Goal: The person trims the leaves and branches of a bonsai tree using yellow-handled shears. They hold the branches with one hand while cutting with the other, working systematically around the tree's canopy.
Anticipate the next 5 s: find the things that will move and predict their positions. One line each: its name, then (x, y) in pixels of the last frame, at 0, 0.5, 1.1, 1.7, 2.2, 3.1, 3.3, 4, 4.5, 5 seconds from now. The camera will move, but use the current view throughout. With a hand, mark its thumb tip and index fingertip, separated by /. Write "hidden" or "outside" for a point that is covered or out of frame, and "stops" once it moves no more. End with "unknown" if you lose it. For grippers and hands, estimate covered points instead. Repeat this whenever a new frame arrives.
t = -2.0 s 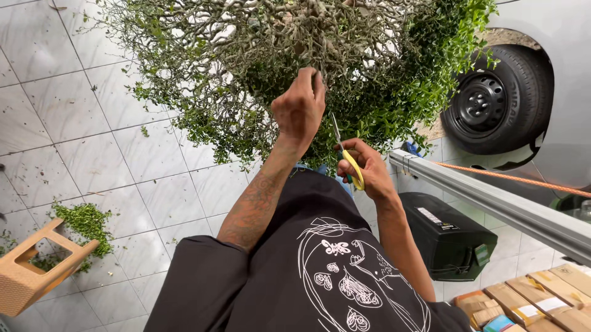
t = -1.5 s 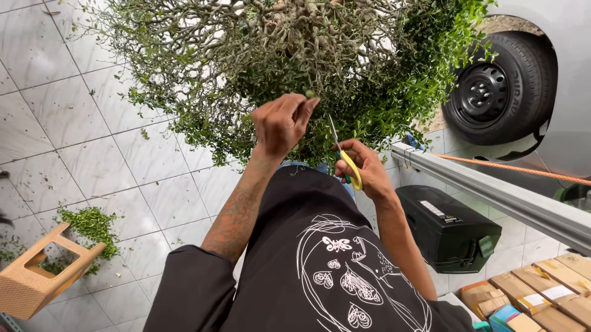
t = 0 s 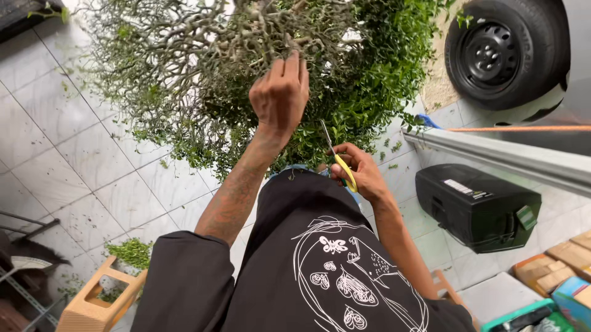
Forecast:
yellow and green handled shears: (337, 158) (352, 166) (443, 171) (418, 165) (379, 160) (271, 115) (275, 113) (292, 123) (296, 125) (287, 112)
left hand: (304, 60)/(295, 52) (297, 58)/(296, 57) (336, 71)/(330, 67) (313, 75)/(317, 68) (223, 106)/(222, 100) (244, 99)/(237, 96) (244, 97)/(236, 93) (236, 94)/(239, 90) (240, 101)/(244, 102) (220, 95)/(226, 98)
right hand: (331, 167)/(329, 155) (346, 175)/(345, 164) (449, 170)/(439, 160) (422, 164)/(412, 155) (370, 161)/(375, 143) (275, 128)/(267, 103) (279, 124)/(273, 105) (283, 136)/(293, 116) (287, 138)/(297, 116) (276, 127)/(284, 102)

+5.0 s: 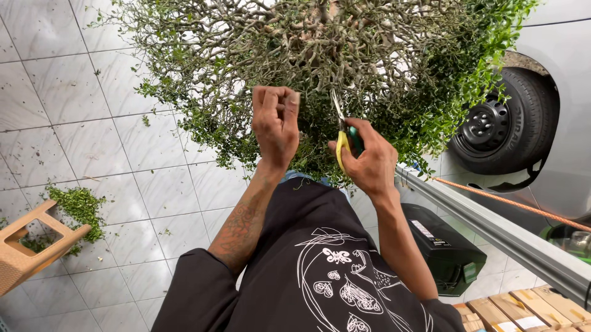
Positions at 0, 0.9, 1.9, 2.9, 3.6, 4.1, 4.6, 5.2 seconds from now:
yellow and green handled shears: (344, 132) (316, 127) (313, 122) (315, 128) (318, 120) (329, 125) (332, 136) (331, 156)
left hand: (290, 94)/(293, 98) (295, 87)/(295, 73) (289, 85)/(290, 74) (290, 88)/(290, 82) (288, 85)/(289, 83) (292, 82)/(286, 77) (293, 88)/(292, 87) (306, 106)/(295, 97)
right hand: (329, 142)/(345, 121) (314, 140)/(321, 121) (310, 132)/(323, 115) (300, 135)/(313, 126) (306, 124)/(312, 119) (318, 132)/(320, 126) (323, 145)/(324, 137) (319, 168)/(329, 147)

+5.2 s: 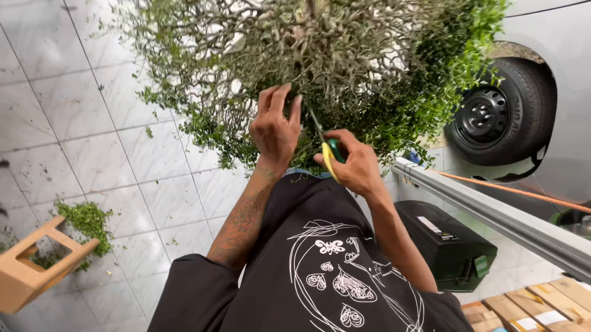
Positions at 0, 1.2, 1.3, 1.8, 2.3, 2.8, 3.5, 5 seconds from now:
yellow and green handled shears: (326, 143) (325, 143) (322, 139) (312, 112) (308, 106) (313, 99) (309, 112) (310, 109)
left hand: (298, 95)/(288, 86) (290, 100)/(287, 98) (280, 96)/(277, 90) (273, 87)/(270, 85) (273, 87)/(271, 87) (255, 83)/(261, 83) (265, 86)/(268, 89) (260, 76)/(261, 76)
right hand: (315, 154)/(324, 134) (315, 156)/(325, 132) (316, 150)/(322, 126) (319, 125)/(318, 105) (316, 118)/(317, 100) (322, 117)/(321, 95) (315, 126)/(315, 102) (312, 121)/(313, 98)

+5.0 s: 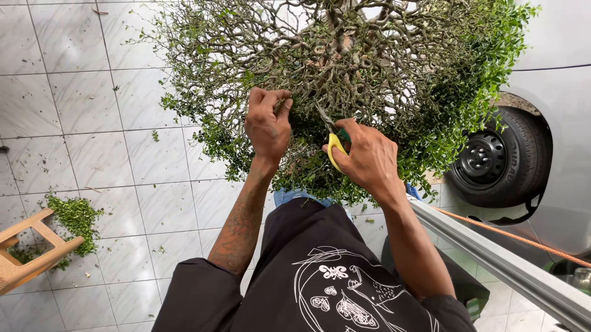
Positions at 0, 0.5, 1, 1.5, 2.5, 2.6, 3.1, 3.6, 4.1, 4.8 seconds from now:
yellow and green handled shears: (333, 135) (335, 133) (336, 135) (350, 148) (331, 147) stops
left hand: (288, 99)/(290, 99) (295, 98)/(295, 99) (295, 105)/(297, 109) (315, 123)/(308, 117) (309, 119)/(308, 116) stops
right hand: (334, 146)/(337, 125) (336, 145)/(339, 124) (338, 148)/(340, 127) (349, 160)/(352, 138) (329, 159)/(333, 144) (328, 156)/(331, 140) (328, 160)/(332, 144) (320, 153)/(325, 142) stops

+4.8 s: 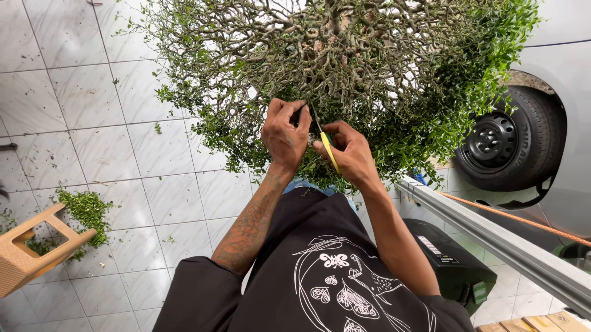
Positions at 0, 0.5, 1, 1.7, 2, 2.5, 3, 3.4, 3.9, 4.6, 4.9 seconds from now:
yellow and green handled shears: (324, 136) (333, 138) (332, 147) (333, 151) (334, 151) (333, 157) (308, 141) (300, 130) (301, 127) (303, 125) (302, 147)
left hand: (305, 107)/(304, 104) (304, 108)/(304, 106) (306, 108)/(306, 108) (310, 112)/(302, 108) (308, 108)/(306, 108) (284, 120)/(288, 125) (282, 101)/(279, 99) (280, 103)/(278, 102) (280, 104)/(278, 103) (277, 100)/(279, 101) (247, 104)/(251, 101)
right hand: (315, 144)/(321, 133) (324, 144)/(324, 135) (324, 155)/(328, 143) (323, 158)/(329, 147) (323, 158)/(330, 147) (324, 169)/(328, 152) (308, 153)/(314, 138) (301, 140)/(307, 125) (304, 137)/(309, 123) (310, 135)/(313, 124) (307, 160)/(305, 146)

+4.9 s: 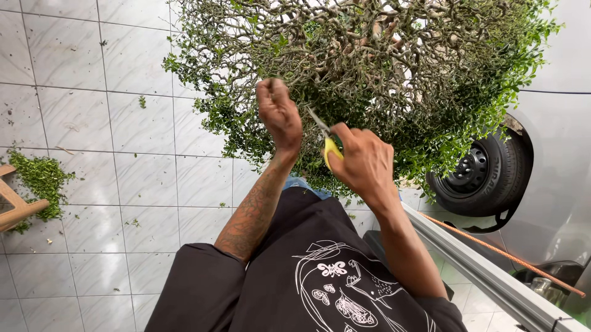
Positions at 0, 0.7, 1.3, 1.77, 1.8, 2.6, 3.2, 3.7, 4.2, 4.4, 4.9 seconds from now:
yellow and green handled shears: (330, 138) (374, 150) (382, 154) (379, 155) (379, 156) (378, 163) (368, 158) (367, 158) (367, 158) (366, 158) (367, 152)
left hand: (280, 86)/(284, 84) (368, 111)/(354, 104) (360, 107)/(357, 111) (361, 101)/(365, 93) (362, 101)/(367, 92) (361, 100)/(367, 104) (366, 115)/(355, 102) (353, 110)/(350, 107) (358, 117)/(351, 123) (359, 114)/(354, 113) (352, 112)/(351, 107)
right hand: (333, 152)/(334, 137) (365, 161)/(378, 143) (368, 163)/(387, 148) (370, 166)/(384, 148) (370, 166)/(384, 149) (370, 173)/(381, 155) (361, 170)/(372, 150) (360, 170)/(370, 150) (360, 170)/(372, 151) (360, 169)/(370, 148) (361, 165)/(371, 145)

